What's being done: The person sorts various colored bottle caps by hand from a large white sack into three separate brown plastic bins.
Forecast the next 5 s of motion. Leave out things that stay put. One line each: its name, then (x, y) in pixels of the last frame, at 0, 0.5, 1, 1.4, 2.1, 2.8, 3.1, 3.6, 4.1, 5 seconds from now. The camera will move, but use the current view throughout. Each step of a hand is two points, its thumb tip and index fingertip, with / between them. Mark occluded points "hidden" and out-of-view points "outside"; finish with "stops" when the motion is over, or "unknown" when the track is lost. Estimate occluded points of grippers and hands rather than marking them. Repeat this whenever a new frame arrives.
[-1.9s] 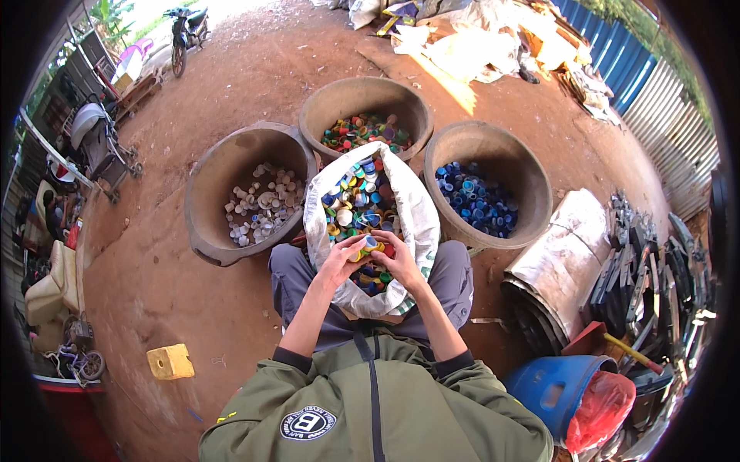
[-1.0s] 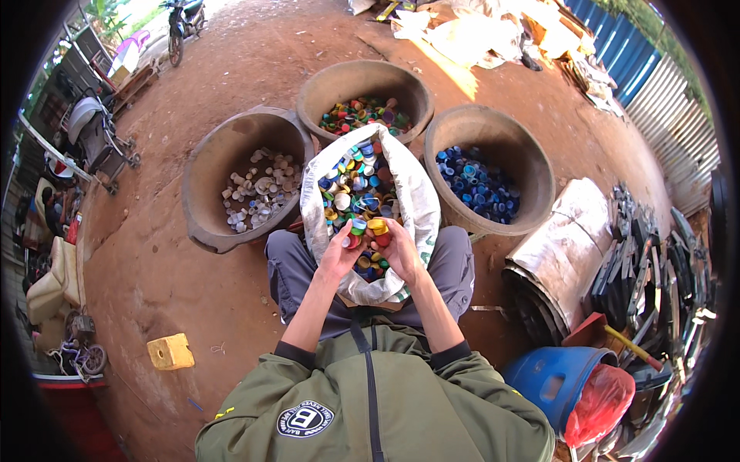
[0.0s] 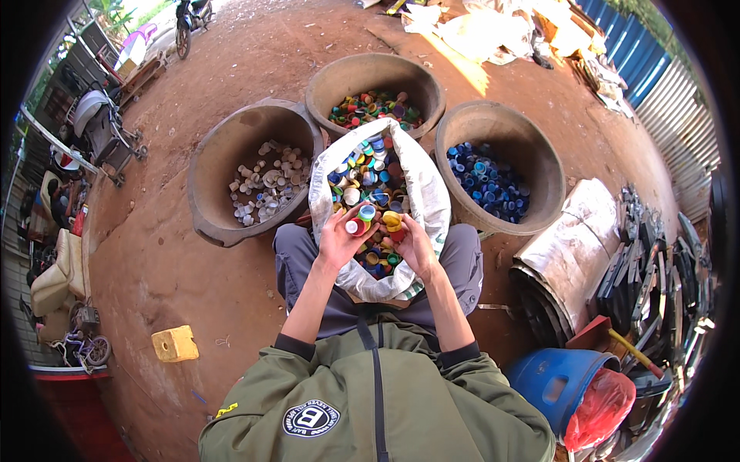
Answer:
handful of yellow, red and green bottle caps: (370, 222) (355, 225) (361, 233) (362, 235) (367, 236) (361, 245) (361, 248) (362, 244) (358, 233) (407, 102)
white bottle cap: (351, 228) (357, 230) (363, 233) (368, 235) (375, 234) (370, 237) (336, 203) (289, 156) hidden hidden
left hand: (342, 209)/(365, 203) (349, 218)/(372, 209) (351, 218)/(368, 211) (351, 220)/(376, 213) (352, 216)/(387, 210) (350, 227)/(378, 214) (350, 228)/(371, 217) (348, 231)/(367, 221) (343, 224)/(363, 211) (358, 228)/(360, 219)
right hand: (406, 216)/(392, 214) (358, 238)/(354, 224) (384, 228)/(381, 215) (389, 222)/(400, 214) (405, 224)/(402, 211) (376, 243)/(371, 231) (370, 240)/(368, 230) (298, 163)/(297, 147) (380, 211)/(376, 200) (424, 104)/(411, 107)

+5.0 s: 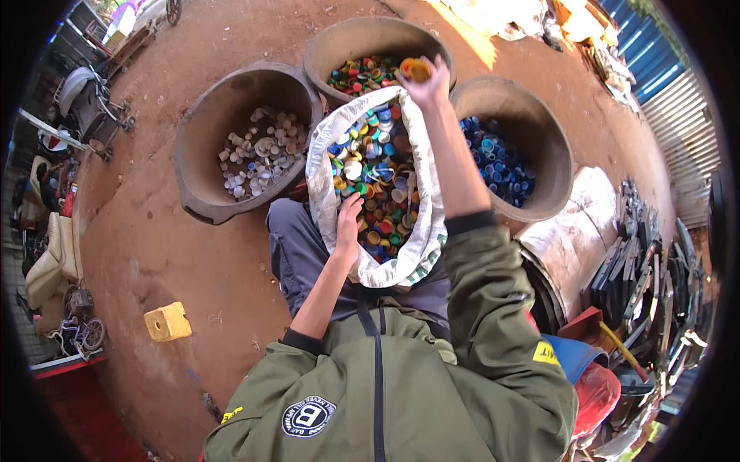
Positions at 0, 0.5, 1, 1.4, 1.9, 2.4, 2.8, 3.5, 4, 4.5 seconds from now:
handful of green, orange and teal bottle caps: hidden hidden hidden (372, 205) (367, 198) (359, 204) (364, 205) (356, 205) (359, 207) (359, 214)
left hand: (357, 204)/(359, 194) (355, 206)/(357, 199) (358, 191)/(361, 196) (356, 189)/(368, 194) (346, 192)/(360, 181) (343, 194)/(355, 184) (351, 195)/(362, 184) (344, 192)/(357, 180) (346, 194)/(362, 179) (350, 198)/(364, 191)
right hand: (434, 74)/(419, 76) (405, 123)/(393, 126) (374, 194)/(383, 190) (382, 190)/(376, 191) (383, 194)/(371, 192) (375, 204)/(371, 191) (385, 203)/(381, 189) (388, 199)/(381, 191) (382, 205)/(375, 186) (364, 204)/(359, 191)

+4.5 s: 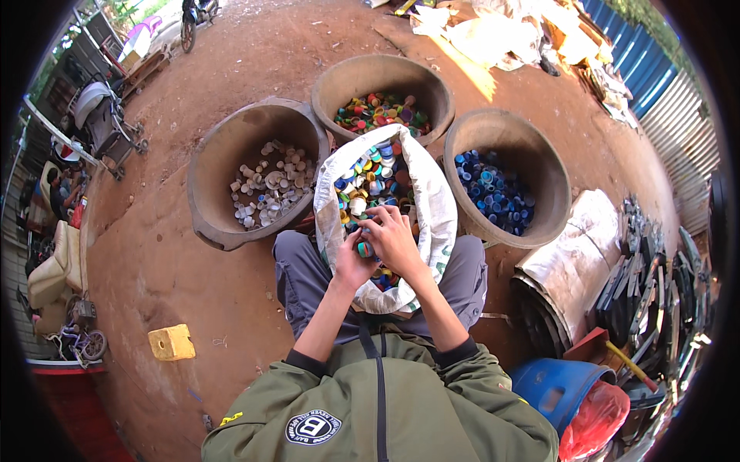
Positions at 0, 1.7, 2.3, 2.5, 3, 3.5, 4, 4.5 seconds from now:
handful of green, orange and teal bottle caps: (364, 245) (370, 240) (377, 237) (380, 236) (374, 237) (367, 117) hidden hidden
small bunch of blue bottle caps: hidden (394, 253) (507, 195) hidden hidden hidden hidden hidden
left hand: (357, 230)/(370, 223) (356, 226)/(373, 215) (363, 226)/(379, 216) (365, 226)/(382, 215) (358, 225)/(378, 214) (365, 101)/(377, 105) (342, 95)/(353, 99) (367, 229)/(350, 223)
right hand: (369, 235)/(364, 223) (380, 254)/(393, 243) (527, 190)/(519, 176) (530, 192)/(522, 177) (419, 229)/(415, 216) (399, 254)/(395, 244) (399, 259)/(395, 248) (386, 236)/(394, 221)

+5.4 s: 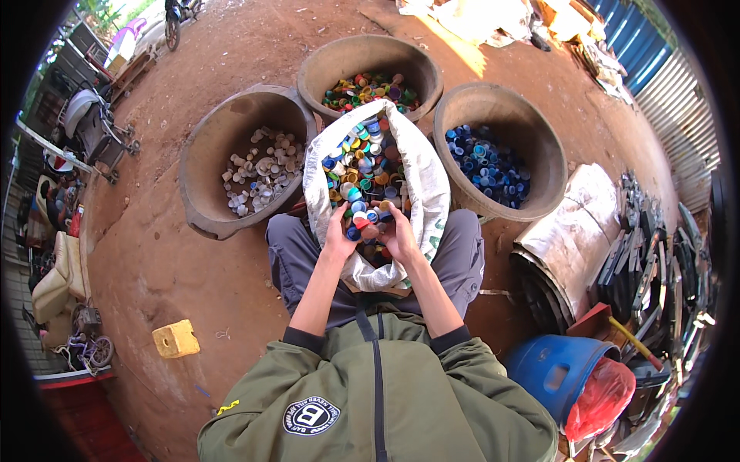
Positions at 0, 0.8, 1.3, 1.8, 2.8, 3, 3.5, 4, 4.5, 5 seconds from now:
left hand: (345, 203)/(360, 201) (342, 205)/(352, 199) (341, 212)/(355, 200) (342, 218)/(358, 205) (340, 216)/(357, 205) (340, 216)/(357, 205) (341, 216)/(358, 206) (344, 215)/(362, 205) (346, 214)/(369, 203) (349, 215)/(375, 206)
right hand: (390, 204)/(374, 203) (382, 207)/(369, 199) (383, 211)/(377, 196) (383, 216)/(379, 200) (388, 217)/(383, 207) (389, 215)/(382, 207) (400, 200)/(394, 197) (384, 214)/(381, 210) (372, 231)/(365, 214) (377, 234)/(371, 219)

